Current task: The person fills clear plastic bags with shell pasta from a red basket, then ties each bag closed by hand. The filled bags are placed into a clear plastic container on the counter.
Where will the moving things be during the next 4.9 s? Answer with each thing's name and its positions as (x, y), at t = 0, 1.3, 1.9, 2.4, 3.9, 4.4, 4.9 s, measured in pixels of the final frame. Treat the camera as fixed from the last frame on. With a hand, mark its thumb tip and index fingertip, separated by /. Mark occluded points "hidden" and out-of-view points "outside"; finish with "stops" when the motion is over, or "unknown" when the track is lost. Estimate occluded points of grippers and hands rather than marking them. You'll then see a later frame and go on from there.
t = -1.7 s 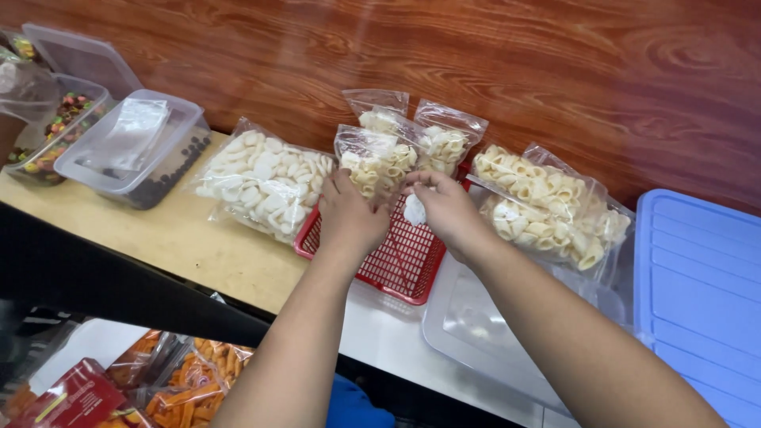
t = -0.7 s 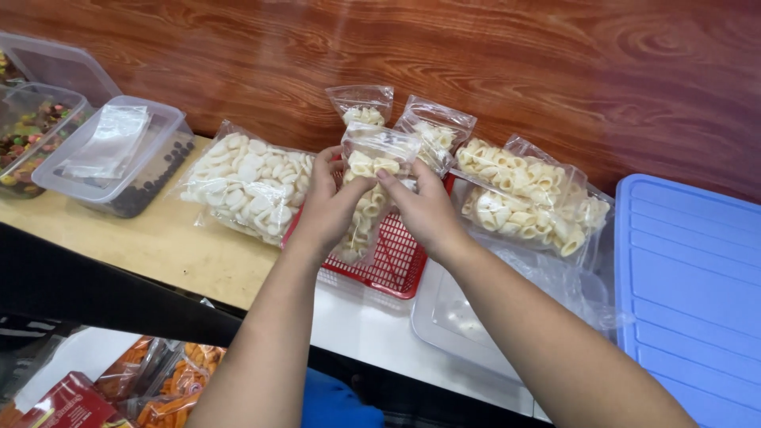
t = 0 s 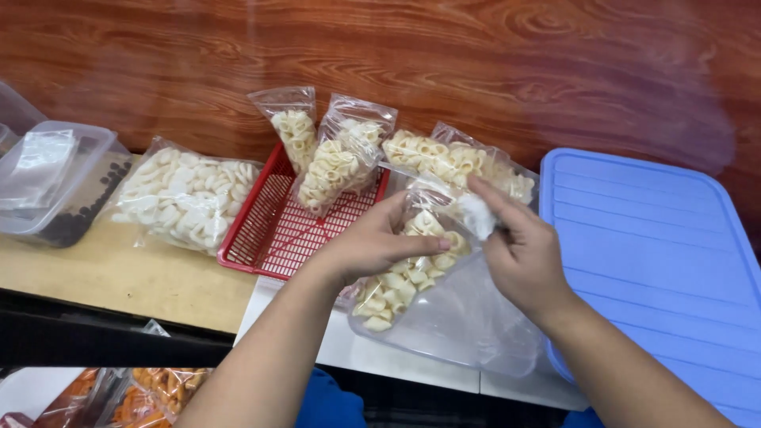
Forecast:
small clear bag of shell pasta: (404, 269) (408, 280) (400, 277) (418, 290) (424, 240) (427, 225) (438, 223)
crumpled white tissue: (477, 215) (494, 243) (524, 242) (491, 236) (427, 274) (421, 300) (476, 225)
left hand: (446, 249)/(447, 201) (458, 262)/(445, 227) (440, 248)/(434, 214) (480, 268)/(480, 195) (398, 168)/(401, 138) (398, 171)/(394, 138) (384, 169)/(390, 138)
right hand: (498, 229)/(471, 177) (472, 252)/(470, 248) (496, 254)/(496, 253) (469, 246)/(463, 236) (402, 357)/(419, 242) (395, 374)/(409, 258) (476, 248)/(470, 209)

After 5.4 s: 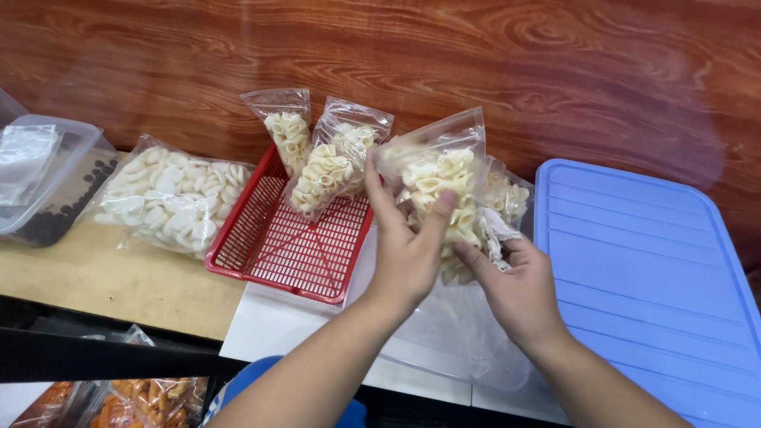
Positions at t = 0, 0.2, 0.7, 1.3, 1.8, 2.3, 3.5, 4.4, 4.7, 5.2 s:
small clear bag of shell pasta: (441, 200) (424, 198) (453, 237) (452, 247) (442, 280) (431, 283) (434, 290) (420, 256) (493, 153) (492, 157)
crumpled white tissue: (497, 234) (465, 244) (485, 225) (473, 223) (498, 210) (521, 213) (492, 212) (508, 250) (559, 210) (546, 219)
left hand: (448, 194)/(370, 152) (454, 187)/(352, 152) (445, 202)/(458, 168) (456, 209)/(440, 196) (470, 236)/(491, 241) (465, 246)/(484, 244) (459, 226)/(480, 235) (441, 210)/(471, 234) (368, 145)/(420, 156) (413, 211)/(395, 155)
right hand: (459, 245)/(468, 222) (449, 266)/(448, 235) (464, 276)/(477, 191) (446, 282)/(471, 198) (508, 215)/(485, 195) (487, 213)/(487, 215) (503, 216)/(489, 181) (495, 227)/(479, 244) (557, 180)/(541, 193) (552, 186)/(526, 208)

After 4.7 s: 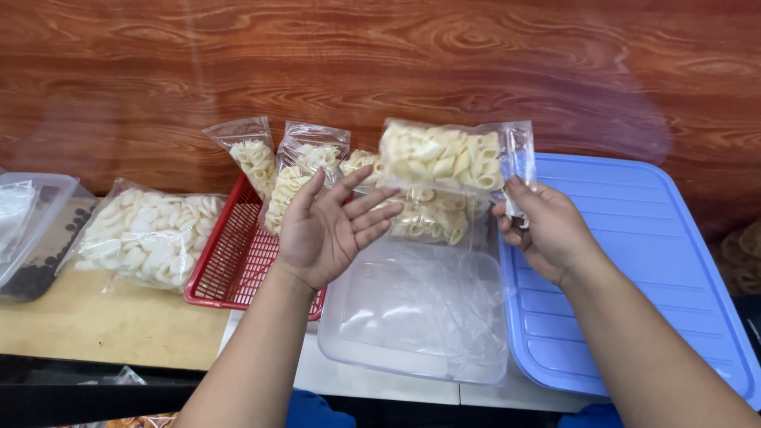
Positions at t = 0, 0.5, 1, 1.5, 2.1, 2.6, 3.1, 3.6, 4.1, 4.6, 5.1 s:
small clear bag of shell pasta: (452, 157) (454, 161) (488, 156) (465, 169) (486, 180) stops
small clear bag of shell pasta: (287, 195) (287, 195) (287, 195) (287, 195) (287, 195) (292, 194) (297, 190) (280, 204) (265, 237) (270, 246) (258, 235)
crumpled white tissue: (517, 204) (509, 214) (536, 214) (509, 232) (481, 273) (393, 268) (316, 196) (303, 190) (239, 201) (249, 181) (281, 161)
left hand: (320, 167)/(374, 170) (378, 223)/(356, 171) (391, 220)/(375, 177) (382, 208)/(367, 168) (377, 219)/(378, 187) (332, 199)/(324, 184) (314, 226)/(277, 171) (308, 216)/(295, 191) (314, 226)/(303, 189) (315, 246)/(307, 198) (299, 227)/(275, 168)
right hand: (510, 176)/(499, 190) (509, 182)/(490, 206) (537, 175)/(531, 221) (495, 198)/(490, 238) (461, 247)/(469, 286) (387, 275)/(374, 262) (303, 196)/(313, 193) (289, 188)/(291, 185) (253, 210)/(228, 185) (259, 186)/(240, 166) (291, 174)/(277, 145)

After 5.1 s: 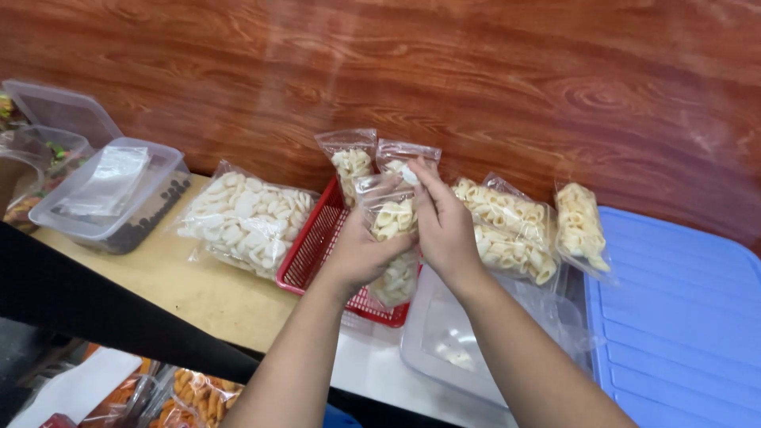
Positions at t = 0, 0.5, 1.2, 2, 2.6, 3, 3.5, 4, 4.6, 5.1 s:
small clear bag of shell pasta: (391, 238) (391, 242) (387, 253) (385, 244) (385, 223) (374, 218) (353, 219) (355, 232) (392, 247) (385, 272)
crumpled white tissue: (409, 175) (411, 193) (379, 200) (389, 198) (365, 234) (395, 221) (363, 253) (363, 235) (466, 191) hidden
left hand: (419, 237)/(403, 180) (390, 207)/(379, 160) (352, 178)/(380, 168) (361, 179)/(399, 178) (344, 184)/(382, 182) (325, 192)/(358, 173) (304, 198)/(338, 176) (311, 190)/(346, 174) (340, 191)/(372, 183) (374, 183)/(406, 210)
right hand: (418, 188)/(407, 160) (405, 185)/(404, 189) (382, 212)/(370, 165) (398, 218)/(392, 182) (375, 265)/(363, 225) (376, 250)/(397, 204) (373, 272)/(362, 242) (378, 255)/(363, 222) (488, 156)/(461, 177) (386, 208)/(378, 177)

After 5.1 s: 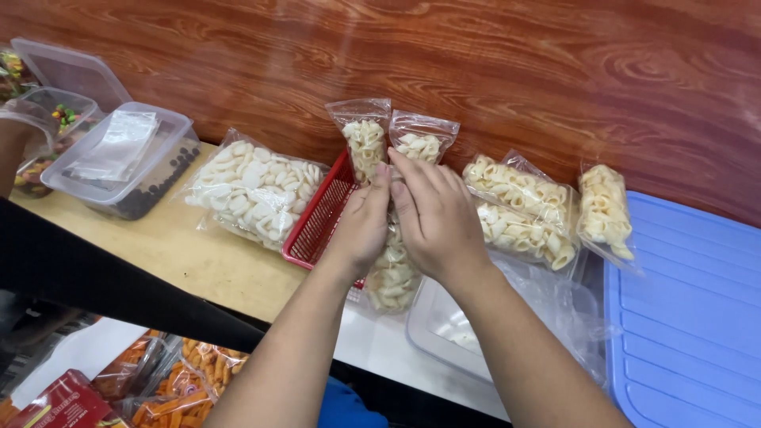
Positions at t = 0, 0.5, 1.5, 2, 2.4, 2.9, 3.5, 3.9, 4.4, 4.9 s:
small clear bag of shell pasta: (392, 252) (411, 226) (402, 270) (403, 259) (406, 240) (532, 156) (561, 166) (555, 168) (575, 164) (575, 164)
small clear bag of shell pasta: (421, 143) (421, 143) (421, 143) (421, 143) (421, 143) (421, 143) (421, 143) (421, 143) (421, 143) (412, 157)
crumpled white tissue: hidden hidden hidden hidden (505, 201) (643, 182) (658, 185) (648, 185) (516, 160) (477, 159)
left hand: (385, 157)/(418, 187) (446, 227)/(414, 168) (420, 272)/(445, 232) (418, 260)/(455, 215) (399, 199)/(460, 207) (439, 175)/(453, 146) (457, 189)/(455, 159) (451, 188)/(447, 161) (430, 182)/(423, 166) (418, 203)/(399, 182)
right hand: (397, 184)/(389, 150) (450, 163)/(453, 200) (424, 179)/(395, 178) (468, 175)/(451, 209) (472, 187)/(477, 212) (584, 179)/(595, 167) (621, 175)/(623, 178) (623, 173)/(630, 188) (518, 159)/(503, 140) (411, 158)/(413, 113)

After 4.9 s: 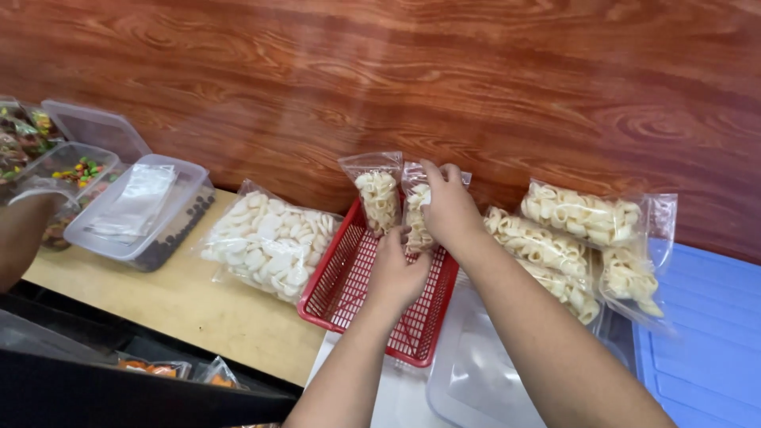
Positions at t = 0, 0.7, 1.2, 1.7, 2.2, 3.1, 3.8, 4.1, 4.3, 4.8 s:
small clear bag of shell pasta: (424, 208) (427, 233) (425, 294) (435, 345) (437, 317) (460, 300) (457, 329) (435, 286) (411, 274) (399, 272)
crumpled white tissue: (490, 214) (442, 211) (483, 238) (494, 276) (503, 309) (501, 280) (453, 312) (433, 325) (420, 334) (430, 355)
left hand: (432, 255)/(411, 231) (445, 249)/(390, 202) (466, 275)/(456, 240) (463, 294)/(488, 287) (460, 285)/(479, 267) (463, 311)/(487, 242) (466, 292)/(467, 271) (419, 225)/(443, 227) (374, 213)/(407, 206) (351, 215)/(386, 206)
right hand: (423, 208)/(423, 164) (436, 221)/(434, 208) (460, 238)/(457, 221) (454, 300)/(431, 260) (519, 285)/(493, 267) (503, 271)/(495, 243) (461, 281)/(447, 243) (416, 334)/(424, 268) (400, 364)/(407, 280) (404, 371)/(399, 297)

